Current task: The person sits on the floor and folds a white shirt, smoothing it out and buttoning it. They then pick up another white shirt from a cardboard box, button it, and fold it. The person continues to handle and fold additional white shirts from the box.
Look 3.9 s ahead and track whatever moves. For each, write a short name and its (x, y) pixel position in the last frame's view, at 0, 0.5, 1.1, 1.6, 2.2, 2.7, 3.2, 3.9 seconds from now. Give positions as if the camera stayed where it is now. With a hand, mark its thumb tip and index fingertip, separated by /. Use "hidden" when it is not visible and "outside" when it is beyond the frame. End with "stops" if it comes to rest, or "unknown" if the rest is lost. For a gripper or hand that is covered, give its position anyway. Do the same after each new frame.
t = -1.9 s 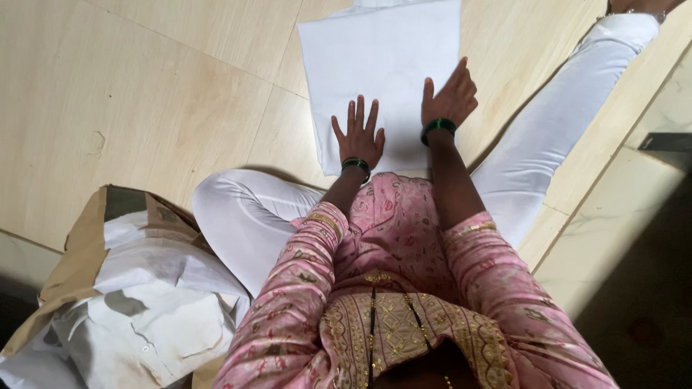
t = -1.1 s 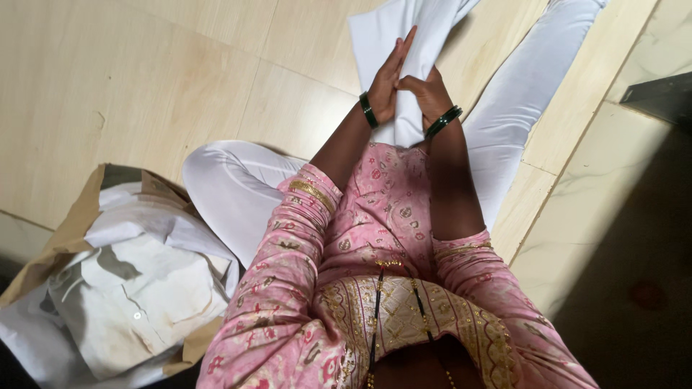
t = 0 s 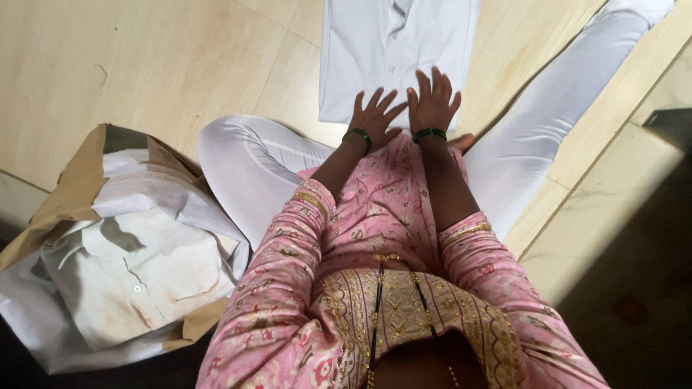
left hand: (399, 130)/(406, 101) (398, 127)/(392, 92) (398, 140)/(390, 95) (398, 139)/(392, 90) (400, 138)/(394, 87) (400, 137)/(395, 85) (400, 137)/(396, 86) (376, 84)/(369, 48)
right hand: (408, 93)/(419, 74) (392, 101)/(393, 82) (387, 75)/(392, 48) (369, 42)/(379, 6) (397, 95)/(409, 68) unknown

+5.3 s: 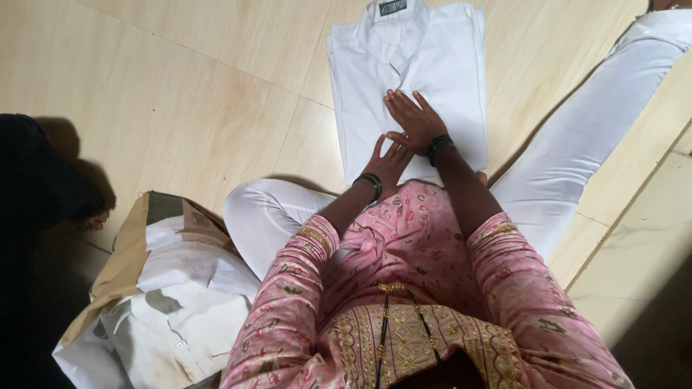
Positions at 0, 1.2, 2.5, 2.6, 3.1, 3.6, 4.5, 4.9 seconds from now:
left hand: (412, 186)/(412, 148) (415, 185)/(429, 144) (408, 131)/(419, 109) (414, 114)/(410, 85) (415, 71)/(403, 40) (389, 130)/(368, 103) (409, 184)/(411, 142) (408, 180)/(410, 139)
right hand: (385, 136)/(387, 98) (434, 24)/(468, 1) (418, 137)/(418, 111) (416, 136)/(417, 110) (412, 132)/(416, 106) (414, 136)/(421, 108) (411, 130)/(404, 112) (432, 108)/(439, 80)

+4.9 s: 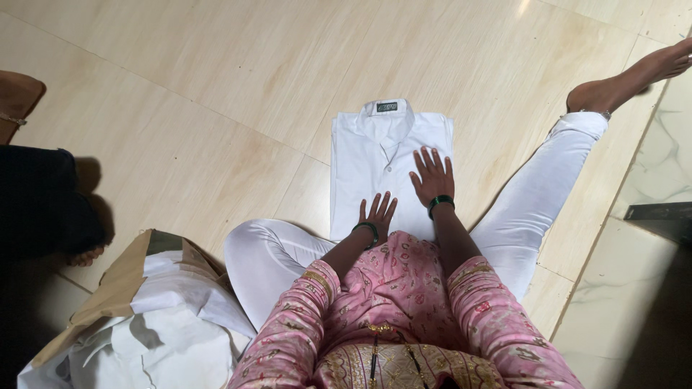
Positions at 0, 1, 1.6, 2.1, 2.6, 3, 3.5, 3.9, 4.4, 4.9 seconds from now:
left hand: (392, 235)/(394, 199) (372, 182)/(359, 160) (352, 187)/(336, 167) (394, 223)/(392, 194) (399, 221)/(398, 191) (400, 218)/(399, 188) (386, 204)/(381, 179) (381, 178)/(372, 152) (368, 174)/(353, 150) (358, 183)/(346, 174)
right hand: (411, 173)/(417, 152) (405, 183)/(421, 162) (419, 187)/(444, 171) (393, 201)/(395, 179) (414, 151)/(425, 126) (441, 161)/(467, 152) (392, 205)/(401, 182) (381, 217)/(398, 185) (391, 204)/(404, 178) (425, 185)/(432, 186)

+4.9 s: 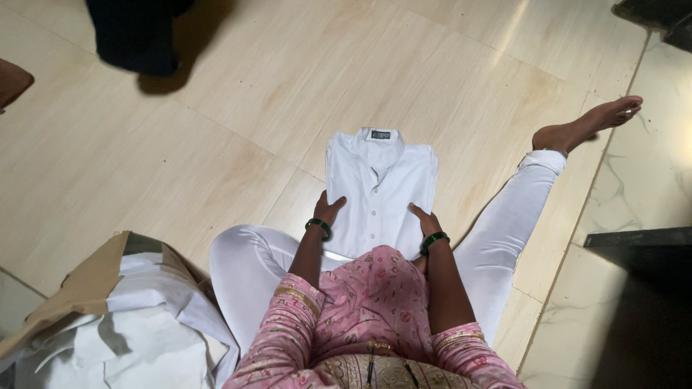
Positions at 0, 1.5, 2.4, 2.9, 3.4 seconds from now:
white button-up shirt with dark collar label: (378, 194) outside (128, 345) (118, 356) (111, 377)
left hand: (346, 199)/(334, 190) outside (39, 319)/(10, 320) (95, 328)/(49, 352) (139, 270)/(114, 291)
right hand: (410, 205)/(415, 207) outside/(131, 374) (163, 304)/(155, 290) (180, 299)/(189, 267) (165, 301)/(171, 266)

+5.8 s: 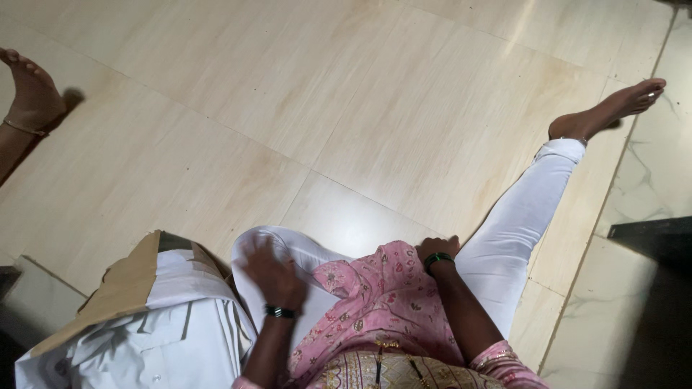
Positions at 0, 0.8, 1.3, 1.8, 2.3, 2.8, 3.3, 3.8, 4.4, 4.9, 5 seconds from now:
white button-up shirt with dark collar label: (168, 348) (168, 348) (168, 348) (168, 348) (161, 358) (153, 367) (237, 250) (390, 185) (395, 193) stops
left hand: (295, 256)/(272, 238) (408, 300)/(403, 296) (407, 290)/(415, 288) (387, 282)/(385, 272) (149, 373)/outside outside (242, 269)/(205, 227) (368, 255)/(368, 246) (396, 203)/(392, 195) (392, 235)/(389, 237) (394, 236)/(391, 235)
right hand: (418, 240)/(430, 249) (404, 240)/(412, 252) (403, 235)/(409, 246) (404, 234)/(408, 241) (400, 239)/(403, 244) (398, 242)/(400, 238) (391, 259)/(381, 254) (450, 223)/(440, 219) (415, 233)/(419, 226) (398, 237)/(401, 232) (398, 236)/(402, 233)

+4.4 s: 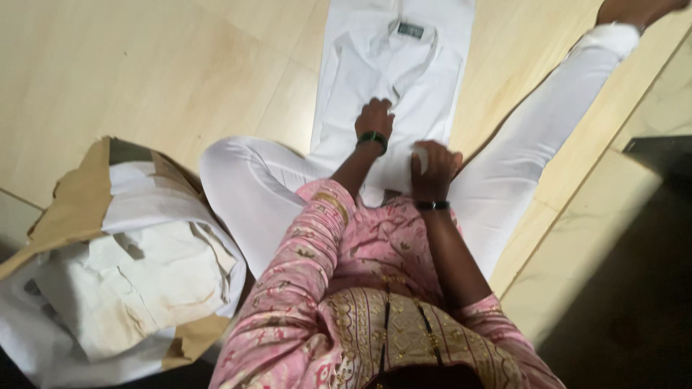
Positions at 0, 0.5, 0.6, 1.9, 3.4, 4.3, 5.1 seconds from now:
left hand: (392, 114)/(388, 104) (385, 152)/(383, 154) (388, 154)/(384, 153) (388, 158)/(378, 143) (384, 153)/(382, 154) (382, 164)/(378, 147) (377, 163)/(377, 162)
right hand: (414, 154)/(419, 146) (393, 157)/(397, 151) (394, 156)/(398, 152) (405, 147)/(412, 142) (390, 156)/(391, 153) (385, 156)/(402, 138) (384, 169)/(389, 164)

